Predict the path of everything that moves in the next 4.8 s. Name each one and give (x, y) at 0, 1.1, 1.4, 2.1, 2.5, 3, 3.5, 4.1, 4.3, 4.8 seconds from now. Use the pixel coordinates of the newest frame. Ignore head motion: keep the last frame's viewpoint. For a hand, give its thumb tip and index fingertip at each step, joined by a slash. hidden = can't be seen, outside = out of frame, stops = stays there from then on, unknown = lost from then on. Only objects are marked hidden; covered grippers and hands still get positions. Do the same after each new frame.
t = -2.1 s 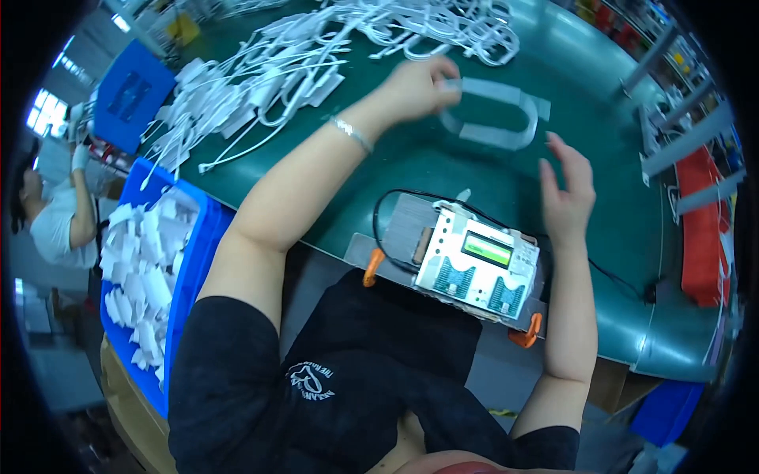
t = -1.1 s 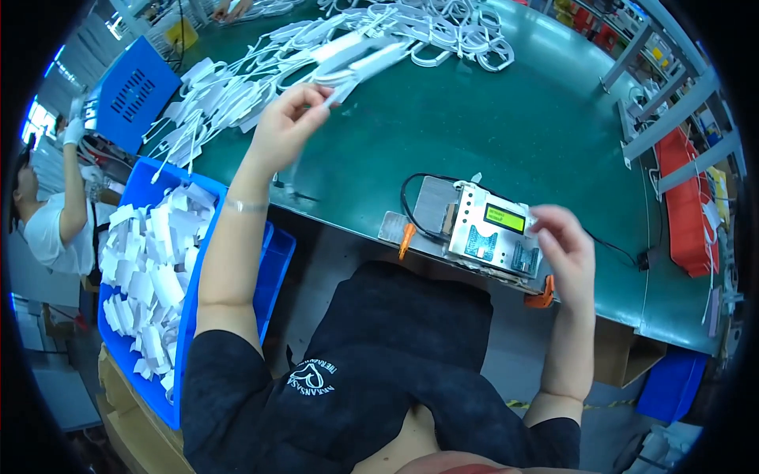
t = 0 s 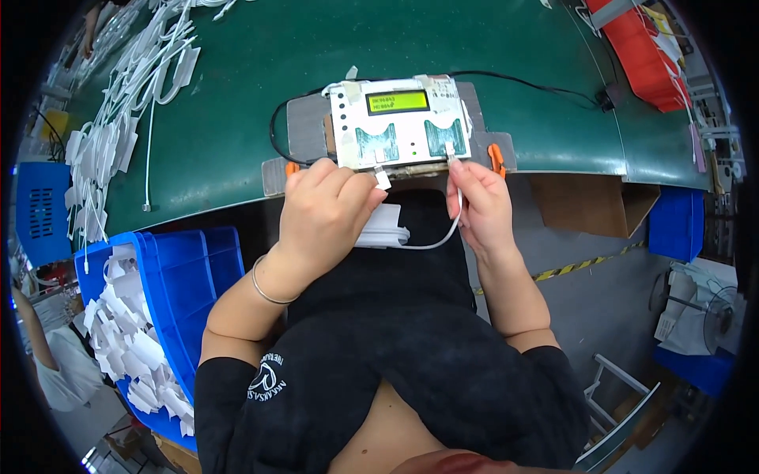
white coiled cable with paper sleeve: (379, 230) (371, 232) (289, 89) outside outside (370, 17) (377, 1) (379, 26) (363, 23) (363, 48)
left hand: (379, 193)/(367, 190) (268, 216)/(258, 201) (245, 71)/(291, 38) (335, 28)/(339, 16) outside (348, 60)/(361, 54) (363, 42)/(374, 36) (317, 56)/(323, 54) (335, 57)/(351, 54) (345, 37)/(351, 34)
right hand: (459, 161)/(449, 188) (513, 186)/(502, 206) (666, 86)/(648, 49) outside (421, 3)/(400, 3) outside (367, 87)/(364, 82) (371, 43)/(367, 35) (378, 47)/(366, 32) (381, 35)/(378, 29)

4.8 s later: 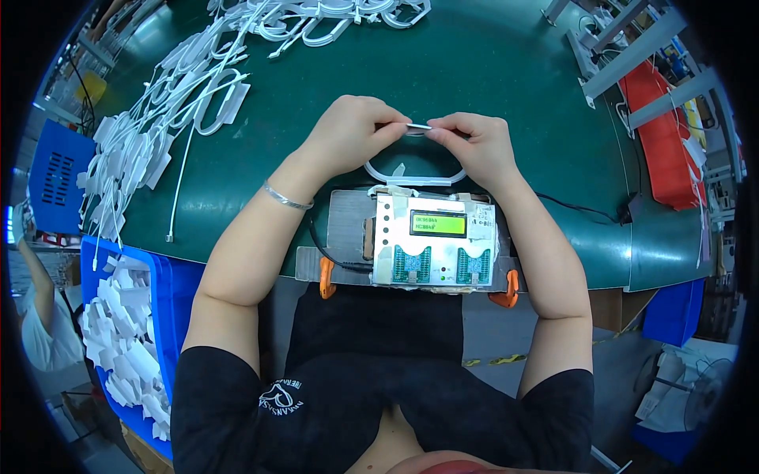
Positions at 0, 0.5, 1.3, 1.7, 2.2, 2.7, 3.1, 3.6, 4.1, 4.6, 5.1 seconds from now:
white coiled cable with paper sleeve: (222, 102) (222, 102) (222, 102) (222, 102) (222, 102) (222, 102) (242, 106) (370, 342) (424, 353) (409, 336) (402, 320)
left hand: (398, 128)/(403, 123) (404, 136)/(400, 134) (377, 134)/(379, 125) (307, 137)/(296, 101) (265, 194)/(256, 171) (242, 141)/(213, 114) (235, 140)/(226, 134) (318, 355)/(360, 308) (296, 348)/(315, 317) (396, 315)/(401, 302) (403, 302)/(384, 301)
right hand: (434, 134)/(432, 124) (431, 139)/(427, 135) (441, 150)/(429, 130) (438, 146)/(435, 110) (448, 139)/(441, 114) (454, 142)/(445, 120) (455, 135)/(447, 116) (575, 308)/(543, 229) (552, 316)/(526, 325) (477, 277)/(462, 300) (473, 283)/(463, 310)

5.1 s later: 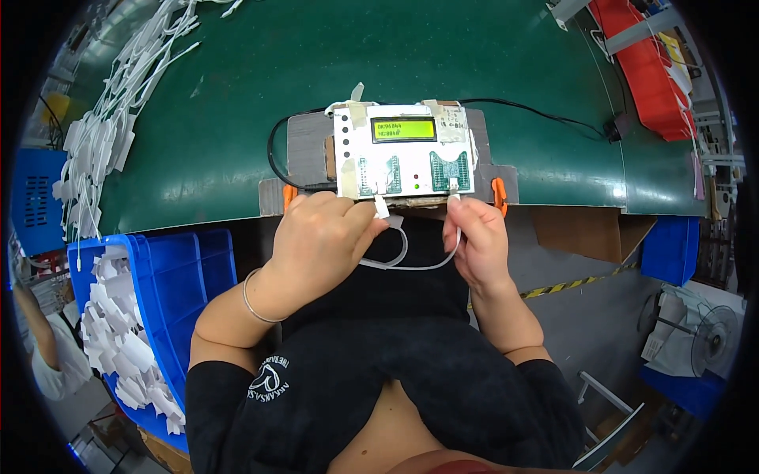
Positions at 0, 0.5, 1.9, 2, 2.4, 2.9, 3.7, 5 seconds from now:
white coiled cable with paper sleeve: (379, 242) (384, 227) (374, 236) (377, 238) (379, 250) (261, 200) outside (392, 39)
left hand: (381, 225)/(359, 226) (378, 228)/(367, 218) (375, 216)/(362, 209) (375, 215)/(361, 209) (372, 214)/(360, 209) (228, 224)/(247, 140) (307, 24)/(311, 14) (375, 83)/(388, 80)
right hand: (457, 198)/(450, 229) (460, 206)/(453, 234) (459, 195)/(445, 224) (456, 195)/(440, 223) (451, 196)/(437, 222) (682, 202)/(664, 180) (436, 0)/outside (446, 10)/(448, 3)

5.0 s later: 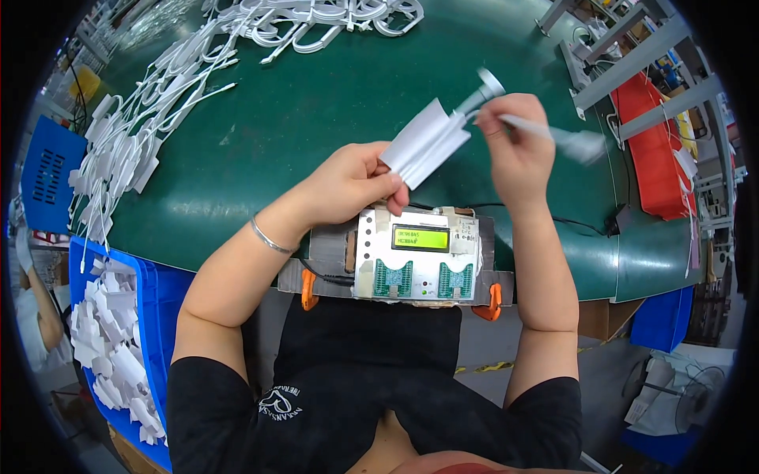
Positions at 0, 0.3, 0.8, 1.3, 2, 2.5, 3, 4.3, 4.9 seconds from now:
white coiled cable with paper sleeve: (425, 145) (417, 134) (413, 123) (404, 149) (400, 156) (413, 165) (413, 175) hidden hidden
white coiled cable with paper sleeve: hidden hidden hidden hidden hidden hidden hidden (179, 73) (351, 163)
left hand: (401, 184)/(413, 179) (404, 167)/(417, 155) (402, 162)/(416, 146) (393, 162)/(396, 160) (383, 158)/(387, 164) (397, 142)/(395, 140) (395, 153)/(400, 152) (166, 95)/(165, 96) (315, 239)/(310, 201)
right hand: (480, 119)/(483, 112) (407, 190)/(405, 188) (411, 193)/(401, 180) (437, 156)/(428, 140) (431, 152)/(424, 133) (431, 133)/(429, 134) (432, 151)/(425, 145) (423, 150)/(415, 120) (486, 124)/(452, 109)

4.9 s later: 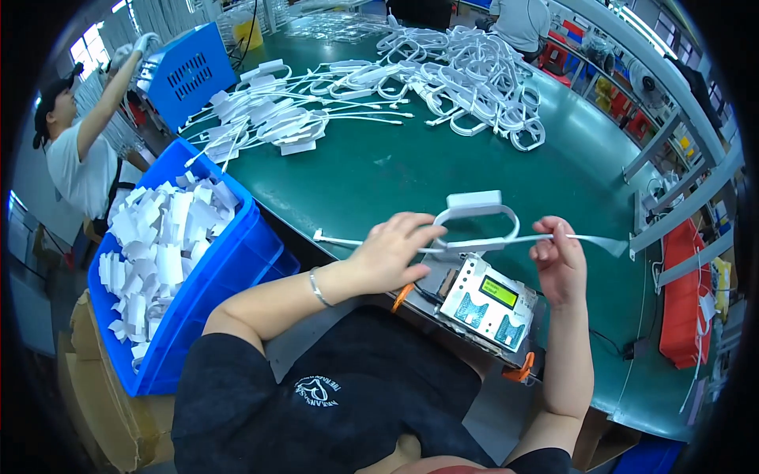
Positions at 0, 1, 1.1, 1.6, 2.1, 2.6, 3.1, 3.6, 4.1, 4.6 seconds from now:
white coiled cable with paper sleeve: (476, 222) (427, 370) (426, 371) (437, 366) (426, 374) (503, 189) (522, 187) (519, 207) (505, 228) (522, 220)
left hand: (421, 264)/(434, 235) (431, 345)/(431, 337) (439, 344)/(439, 336) (449, 329)/(446, 322) (433, 342)/(435, 338) (431, 256)/(472, 194) (501, 191)/(501, 198) (489, 181)/(482, 182) (481, 227)/(489, 231) (502, 242)/(510, 239)
right hand: (566, 228)/(548, 213) (506, 351)/(487, 370) (507, 350)/(486, 367) (505, 347)/(482, 362) (479, 364)/(466, 384) (658, 376)/(657, 360) (567, 203)/(552, 195) (551, 223)/(540, 214) (531, 244)/(532, 231) (509, 254)/(511, 244)

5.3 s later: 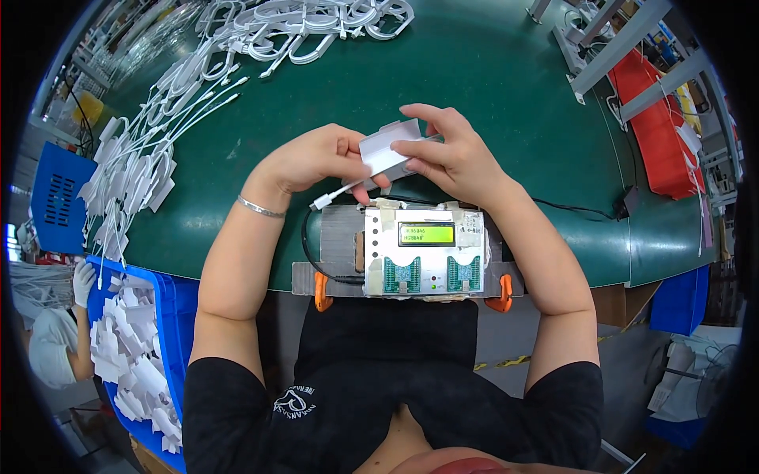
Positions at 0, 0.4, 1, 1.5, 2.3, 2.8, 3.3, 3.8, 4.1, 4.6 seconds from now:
white coiled cable with paper sleeve: (393, 152) (398, 162) (397, 172) (402, 175) hidden hidden hidden hidden hidden hidden
white coiled cable with paper sleeve: hidden hidden hidden hidden hidden (143, 139) (359, 269) (386, 350) (385, 346) (389, 335)
left hand: (374, 168)/(383, 170) (382, 146)/(391, 139) (386, 149)/(387, 143) (382, 155)/(394, 146) (143, 180)/(143, 167) (142, 188)/(144, 179) (246, 267)/(240, 259) (282, 323)/(284, 296) (386, 315)/(373, 313) (398, 297)/(386, 290)
right hand: (415, 161)/(408, 148) (421, 150)/(416, 138) (415, 150)/(410, 145) (430, 162)/(415, 153) (441, 130)/(434, 95) (414, 230)/(387, 172) (636, 316)/(634, 277) (467, 294)/(465, 319) (464, 285)/(458, 313) (462, 283)/(451, 306)

